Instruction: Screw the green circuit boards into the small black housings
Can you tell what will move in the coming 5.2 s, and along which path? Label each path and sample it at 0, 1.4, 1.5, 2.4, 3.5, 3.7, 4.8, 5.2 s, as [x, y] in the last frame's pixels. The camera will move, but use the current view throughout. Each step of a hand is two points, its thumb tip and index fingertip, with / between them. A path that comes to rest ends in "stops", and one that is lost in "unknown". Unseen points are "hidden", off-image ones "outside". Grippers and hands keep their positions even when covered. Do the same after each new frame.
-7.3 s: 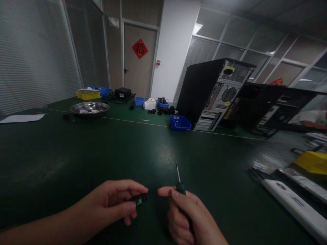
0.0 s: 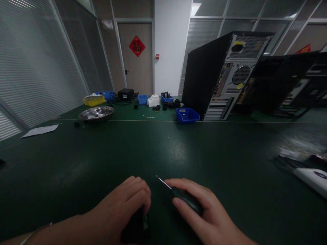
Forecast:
green-handled screwdriver: [181, 195] [181, 197] [182, 195] [180, 209] [177, 220] [175, 221] [182, 205] [175, 197]
small black housing: [139, 221] [154, 218] [155, 218] [152, 208] [156, 216] [156, 206] [132, 159] [146, 182]
small green circuit board: [146, 222] [164, 216] [165, 216] [169, 213] [161, 216] [161, 217] [146, 189] [143, 182]
left hand: outside/[150, 223] [146, 229]/[168, 217] [150, 240]/[171, 209] [150, 229]/[162, 199] outside/[166, 208] [163, 226]/[163, 200] [133, 154]/[133, 149] [147, 187]/[155, 176]
right hand: [177, 201]/[167, 184] [177, 203]/[167, 188] [177, 199]/[169, 183] [181, 224]/[172, 204] [171, 227]/[170, 216] [168, 228]/[169, 220] [174, 211]/[172, 195] [174, 207]/[165, 188]

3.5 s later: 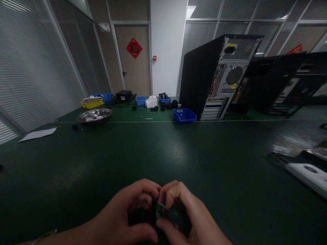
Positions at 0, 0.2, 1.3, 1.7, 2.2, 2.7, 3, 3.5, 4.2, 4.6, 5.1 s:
green-handled screwdriver: [174, 215] [172, 216] [178, 201] [172, 194] [170, 204] [170, 211] [168, 211] [170, 203] [167, 212] [167, 212] [171, 205]
small black housing: [153, 212] [154, 203] [130, 159] [144, 181] [143, 190] [142, 200] [141, 199] [142, 190] [150, 184] [146, 188] [146, 191]
small green circuit board: [158, 212] [158, 212] [144, 187] [141, 181] [142, 191] [142, 200] [141, 199] [141, 189] [148, 186] [143, 188] [143, 191]
left hand: [160, 241]/[163, 204] [160, 221]/[160, 197] [131, 154]/[131, 150] [145, 185]/[153, 175] [145, 198]/[156, 187] [146, 206]/[159, 196] [149, 208]/[161, 196] [144, 195]/[153, 188] [148, 194]/[154, 175] [148, 198]/[158, 183] [145, 195]/[156, 187]
right hand: [168, 222]/[167, 211] [165, 223]/[166, 214] [170, 206]/[169, 192] [171, 204]/[162, 185] [167, 211]/[151, 197] [166, 215]/[149, 202] [164, 220]/[148, 203] [167, 213]/[155, 185] [159, 224]/[145, 203] [162, 225]/[146, 199] [167, 210]/[151, 193]

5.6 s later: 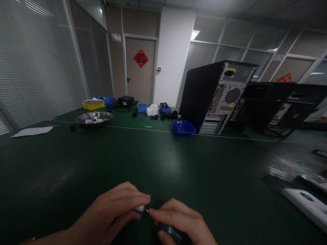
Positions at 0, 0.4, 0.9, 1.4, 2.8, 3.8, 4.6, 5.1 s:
green-handled screwdriver: [168, 229] [167, 232] [167, 233] [173, 217] outside [175, 229] [171, 241] [178, 225]
small black housing: [140, 209] [141, 213] [141, 214] hidden [142, 235] [149, 238] [150, 234] [115, 149]
small green circuit board: [140, 208] [141, 213] [140, 212] outside outside [158, 242] hidden hidden
left hand: [138, 213]/[154, 202] [141, 216]/[155, 209] [141, 216]/[154, 211] outside outside/[149, 234] outside/[162, 236] outside/[163, 230] [118, 152]/[121, 146]
right hand: [162, 235]/[147, 214] [159, 242]/[146, 218] [162, 240]/[150, 216] [170, 220]/[157, 199] outside outside/[161, 231] outside [171, 229]/[160, 219]

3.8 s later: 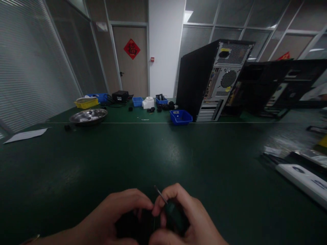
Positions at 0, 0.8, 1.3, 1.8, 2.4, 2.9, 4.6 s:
green-handled screwdriver: [172, 210] [168, 221] [174, 207] [171, 204] hidden hidden hidden
small black housing: [146, 221] [147, 218] [109, 143] [132, 170] [139, 191] [136, 198] [134, 189]
small green circuit board: [155, 223] hidden hidden [131, 173] [138, 193] [134, 199] hidden
left hand: outside/[158, 217] outside/[161, 213] [113, 146]/[116, 139] [131, 173]/[140, 163] [135, 198]/[142, 192] [138, 210]/[148, 194] [138, 199]/[141, 179]
right hand: outside/[158, 214] [152, 232]/[152, 227] [167, 211]/[156, 203] [164, 212]/[154, 200] unknown

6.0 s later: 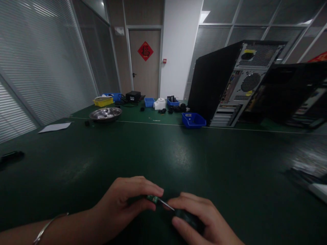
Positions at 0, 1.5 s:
small green circuit board: [152, 199] [159, 241]
left hand: [154, 205]/[166, 197] outside
right hand: [176, 224]/[162, 210] [179, 215]/[170, 203]

